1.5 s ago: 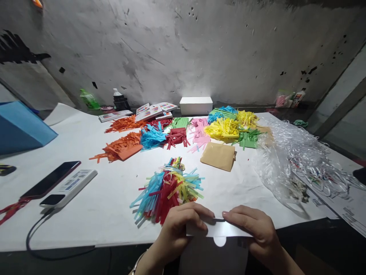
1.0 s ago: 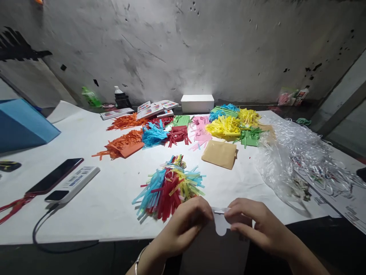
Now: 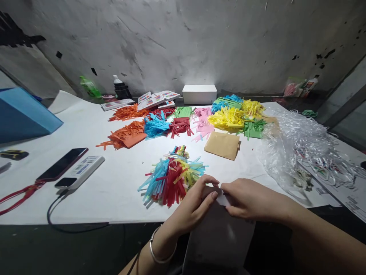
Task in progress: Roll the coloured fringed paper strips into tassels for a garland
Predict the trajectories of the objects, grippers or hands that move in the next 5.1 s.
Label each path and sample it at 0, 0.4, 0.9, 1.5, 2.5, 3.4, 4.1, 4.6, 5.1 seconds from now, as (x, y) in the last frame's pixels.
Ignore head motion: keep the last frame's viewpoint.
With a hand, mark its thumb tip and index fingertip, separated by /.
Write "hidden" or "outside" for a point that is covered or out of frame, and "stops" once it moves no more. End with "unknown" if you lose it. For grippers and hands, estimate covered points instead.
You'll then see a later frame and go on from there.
white printed packaging box: (220, 237) (219, 238) (218, 236) (216, 235) (221, 232) (223, 233) (220, 242) (190, 221) (187, 159)
left hand: (216, 192)/(218, 186) (216, 191)/(218, 187) (215, 190)/(218, 186) (214, 186)/(217, 181) (208, 190)/(211, 189) (209, 193)/(208, 205) (198, 206)/(203, 218) (171, 184)/(176, 187) (191, 139)/(187, 153)
right hand: (229, 206)/(228, 204) (228, 209)/(229, 204) (227, 206)/(222, 198) (229, 197)/(222, 192) (240, 194)/(251, 211) (249, 206)/(232, 204) (248, 231)/(231, 233) (239, 200)/(221, 204) (228, 134)/(230, 134)

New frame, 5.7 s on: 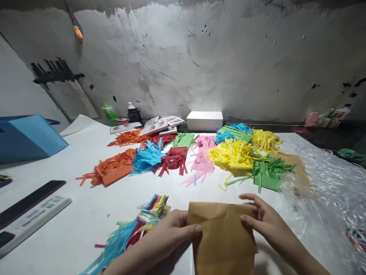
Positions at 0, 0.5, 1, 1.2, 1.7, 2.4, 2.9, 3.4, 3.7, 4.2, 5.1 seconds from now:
white printed packaging box: (181, 264) outside outside outside outside outside outside outside outside hidden hidden
brown sticker backing sheet: (223, 241) (212, 271) outside outside outside (220, 274) outside (228, 268) (237, 254) (237, 265) (237, 265)
left hand: (210, 233)/(218, 229) (204, 267)/(215, 258) outside outside/(227, 274) outside (220, 270)/(226, 257) (223, 273)/(227, 259) (219, 256)/(224, 245) (175, 231)/(173, 232) (113, 272)/outside outside
right hand: (242, 214)/(242, 200) (223, 263)/(218, 236) outside/(222, 266) outside/(223, 271) (233, 270)/(227, 273) (247, 261)/(238, 270) (245, 257)/(235, 258) (255, 224)/(262, 196) (248, 211)/(253, 192) unknown

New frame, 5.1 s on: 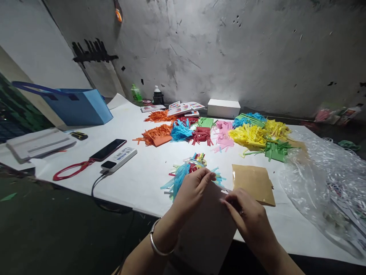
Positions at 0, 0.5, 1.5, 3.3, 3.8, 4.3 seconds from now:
white printed packaging box: (206, 234) (221, 237) (220, 235) (226, 214) (203, 186) (137, 180)
bunch of multicoloured paper tassels: (189, 176) (189, 176) (189, 176) (189, 176) (189, 176) (180, 185)
left hand: (213, 172)/(214, 183) (219, 191)/(219, 195) (221, 194)/(222, 199) (213, 189)/(209, 181) (197, 201)/(196, 187) (135, 181)/(107, 178)
right hand: (226, 200)/(225, 204) (234, 209)/(227, 211) (230, 204)/(228, 210) unknown

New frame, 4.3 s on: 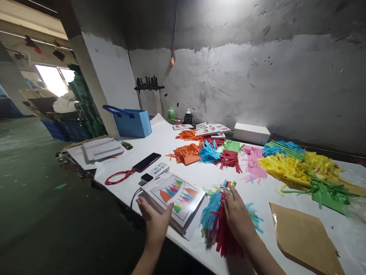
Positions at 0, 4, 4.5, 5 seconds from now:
white printed packaging box: (173, 199) outside outside outside
bunch of multicoloured paper tassels: (224, 219) (279, 226) (283, 244) (289, 269)
right hand: (224, 201)/(222, 191) outside unknown

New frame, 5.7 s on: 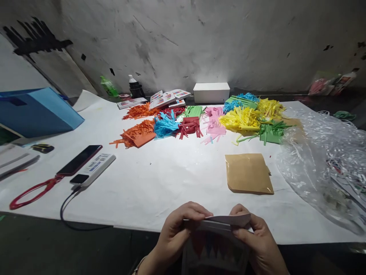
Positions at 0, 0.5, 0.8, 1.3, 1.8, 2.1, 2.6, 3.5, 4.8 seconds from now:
white printed packaging box: (216, 249) (217, 251) (216, 251) (217, 254) (217, 254) (216, 254) (210, 251) (220, 254) (219, 261)
left hand: (197, 224)/(202, 219) (203, 225)/(206, 223) (207, 231)/(210, 228) (212, 244)/(213, 224) (216, 242)/(216, 225) (215, 238)/(217, 221) (210, 238)/(217, 234) (208, 230)/(212, 227) (218, 249)/(217, 213)
right hand: (232, 230)/(233, 230) (232, 233)/(225, 228) (229, 230)/(226, 215) (242, 237)/(229, 230) (244, 237)/(226, 221) (236, 235)/(221, 220) (229, 235)/(215, 219) (235, 240)/(222, 221) (225, 244)/(215, 240)

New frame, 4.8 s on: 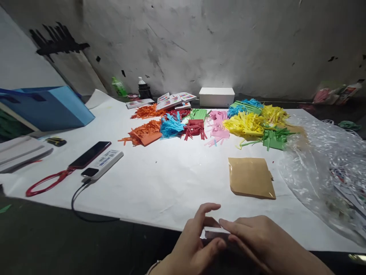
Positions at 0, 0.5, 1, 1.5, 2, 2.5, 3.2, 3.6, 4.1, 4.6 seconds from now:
white printed packaging box: (222, 255) (220, 260) (227, 259) (228, 256) (228, 259) (227, 260) (228, 250) (212, 220) (224, 214) (226, 219)
brown sticker backing sheet: (251, 177) (251, 177) (251, 177) (251, 177) (251, 177) (251, 177) (251, 177) (249, 176) (234, 198) (235, 203)
left hand: (222, 244)/(220, 211) (231, 252)/(217, 202) (245, 250)/(246, 251) (244, 239)/(249, 249) (240, 246)/(248, 254) (244, 244)/(251, 249) (210, 221)/(213, 226) (204, 185)/(200, 196) (213, 176)/(204, 163) (216, 179)/(211, 168)
right hand: (229, 240)/(219, 237) (236, 256)/(215, 235) (247, 245)/(232, 242) (259, 249)/(236, 227) (261, 245)/(236, 240) (258, 252)/(238, 231) (253, 249)/(239, 231) (259, 164)/(263, 152) (258, 190)/(251, 179) (263, 204)/(263, 190)

